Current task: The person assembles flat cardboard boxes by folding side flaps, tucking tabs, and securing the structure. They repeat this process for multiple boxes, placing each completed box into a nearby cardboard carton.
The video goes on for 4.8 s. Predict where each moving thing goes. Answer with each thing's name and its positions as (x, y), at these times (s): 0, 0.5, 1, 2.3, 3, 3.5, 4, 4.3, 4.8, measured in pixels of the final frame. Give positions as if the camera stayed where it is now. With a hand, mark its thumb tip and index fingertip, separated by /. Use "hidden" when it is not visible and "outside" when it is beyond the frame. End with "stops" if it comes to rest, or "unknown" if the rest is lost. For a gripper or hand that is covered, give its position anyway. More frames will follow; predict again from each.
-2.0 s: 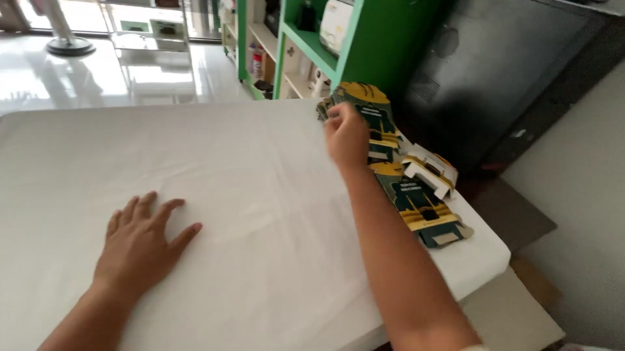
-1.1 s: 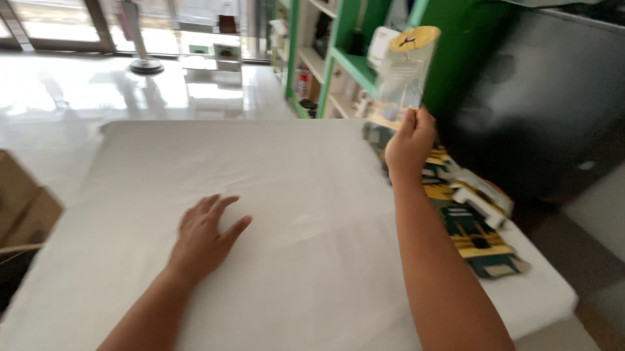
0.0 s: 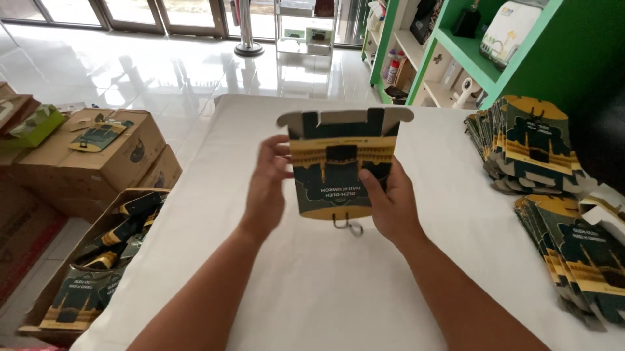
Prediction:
green and yellow cardboard gift box: (342, 166) (337, 174) (337, 181) (340, 182) (337, 189) (335, 189) (337, 191) (337, 194) (343, 180)
left hand: (282, 156)/(291, 141) (314, 169)/(315, 160) (330, 190)/(313, 142) (342, 198)/(293, 131) (317, 182)/(320, 175) (306, 177)/(314, 177) (301, 167)/(311, 162) (355, 215)/(352, 173) (345, 208)/(341, 180)
right hand: (364, 170)/(358, 164) (348, 177)/(346, 173) (341, 193)/(350, 152) (358, 184)/(356, 154) (348, 190)/(346, 162) (358, 182)/(359, 175) (382, 182)/(368, 154) (349, 202)/(410, 147) (353, 190)/(363, 169)

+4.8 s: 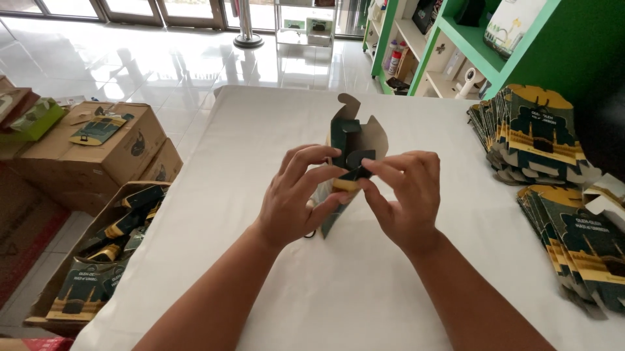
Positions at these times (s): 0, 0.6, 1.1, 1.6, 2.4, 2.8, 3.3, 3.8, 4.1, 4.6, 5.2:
green and yellow cardboard gift box: (347, 171) (342, 172) (343, 172) (336, 171) (354, 164) (343, 167) (333, 172) (335, 173) (337, 173) (337, 169) (364, 164)
left hand: (348, 199)/(344, 171) (333, 195)/(335, 181) (334, 191)/(332, 183) (313, 178)/(286, 113) (349, 196)/(355, 169) (353, 199)/(360, 173) (343, 194)/(343, 171) (335, 188)/(333, 182) (342, 196)/(336, 193) (355, 198)/(329, 170) (331, 181)/(336, 160)
right hand: (356, 181)/(366, 160) (350, 188)/(351, 182) (348, 188)/(356, 182) (333, 217)/(371, 180) (372, 165)/(364, 154) (355, 192)/(353, 172) (344, 193)/(348, 180) (351, 189)/(344, 182) (350, 193)/(330, 184) (361, 191)/(344, 174) (352, 172)/(361, 154)

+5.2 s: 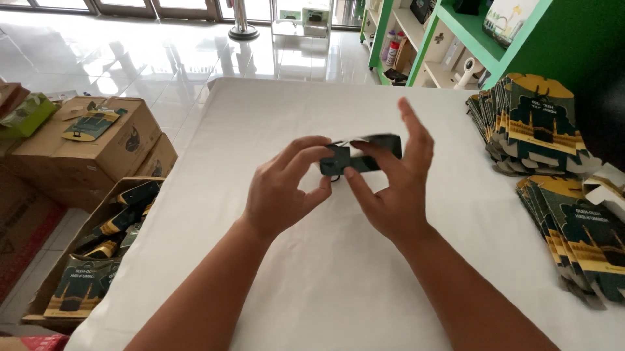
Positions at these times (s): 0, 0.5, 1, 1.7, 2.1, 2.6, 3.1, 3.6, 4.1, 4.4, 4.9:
green and yellow cardboard gift box: (359, 156) (353, 165) (353, 166) (350, 162) (337, 158) (336, 160) (319, 152) (331, 144) (336, 144) (337, 149) (342, 163)
left hand: (327, 174)/(331, 153) (332, 186)/(313, 177) (334, 188)/(318, 177) (330, 184)/(315, 175) (329, 171)/(331, 150) (337, 175)/(344, 157) (326, 166)/(325, 157) (334, 168)/(326, 131) (316, 160)/(312, 137) (311, 154)/(297, 131) (347, 208)/(341, 158)
right hand: (348, 165)/(357, 146) (342, 171)/(349, 167) (348, 169)/(354, 173) (354, 170)/(348, 152) (350, 171)/(342, 151) (352, 164)/(353, 157) (344, 175)/(343, 151) (354, 161)/(355, 139) (362, 157)/(365, 135) (356, 175)/(357, 141) (355, 174)/(360, 127)

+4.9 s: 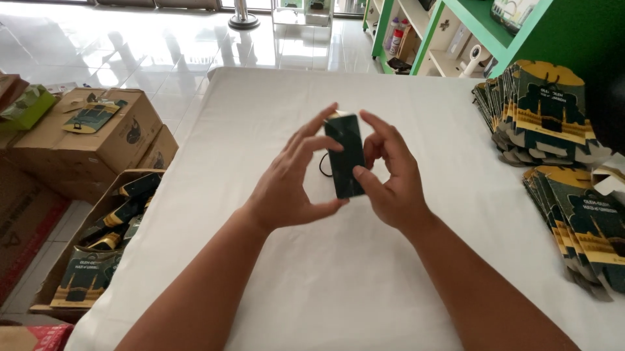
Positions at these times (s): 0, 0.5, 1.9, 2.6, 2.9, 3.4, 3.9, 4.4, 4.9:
green and yellow cardboard gift box: (345, 154) (337, 151) (348, 159) (344, 140) (339, 140) (344, 134) (338, 133) (337, 136) (323, 87)
left hand: (349, 200)/(343, 149) (340, 197)/(336, 144) (346, 204)/(342, 165) (338, 171)/(312, 100) (321, 154)/(316, 120) (328, 157)/(320, 122) (318, 152)/(316, 133) (317, 155)/(306, 128) (311, 138)/(283, 124)
right hand: (358, 166)/(363, 117) (354, 163)/(360, 123) (362, 152)/(365, 145) (352, 162)/(370, 118) (355, 160)/(371, 115) (360, 154)/(378, 129) (358, 160)/(367, 140) (356, 159)/(365, 134) (342, 161)/(350, 159)

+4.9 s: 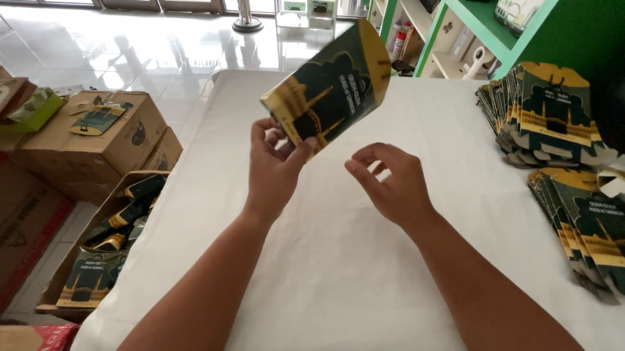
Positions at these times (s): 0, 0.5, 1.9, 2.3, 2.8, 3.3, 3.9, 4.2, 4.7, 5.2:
green and yellow cardboard gift box: (327, 90) (343, 146) (356, 162) (354, 160) (355, 160) (355, 161) (353, 161) (343, 161) stops
left hand: (315, 140)/(287, 126) (339, 166)/(299, 115) (350, 191)/(338, 139) (350, 192)/(335, 134) (354, 197)/(339, 137) (348, 195)/(335, 134) (349, 193)/(333, 130) (352, 188)/(302, 106) (326, 157)/(325, 141) (323, 154)/(316, 138)
right hand: (346, 163)/(353, 161) (367, 152)/(372, 124) (388, 157)/(381, 123) (379, 156)/(379, 147) (374, 168)/(375, 171) (507, 106)/(506, 110) (409, 132)/(402, 117) (371, 152)/(377, 127) (366, 156)/(368, 133) (366, 159)/(367, 135)

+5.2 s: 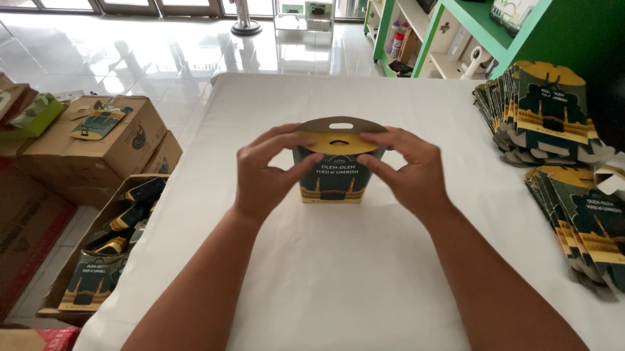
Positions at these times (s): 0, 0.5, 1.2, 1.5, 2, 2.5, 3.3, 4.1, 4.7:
green and yellow cardboard gift box: (337, 163) (336, 164) (327, 150) (322, 157) (333, 180) (340, 158) (344, 169) stops
left hand: (318, 155)/(311, 139) (318, 155)/(309, 141) (341, 176)/(323, 124) (330, 159)/(330, 139) (333, 174)/(336, 161) (329, 161)/(328, 138) (332, 159)/(326, 161) (341, 181)/(328, 154) (341, 181)/(328, 163)
right hand: (361, 159)/(362, 136) (364, 156)/(367, 132) (341, 182)/(365, 123) (345, 177)/(351, 133) (352, 165)/(348, 140) (360, 149)/(353, 133) (359, 148)/(347, 149) (370, 142)/(356, 133) (352, 161)/(349, 159)

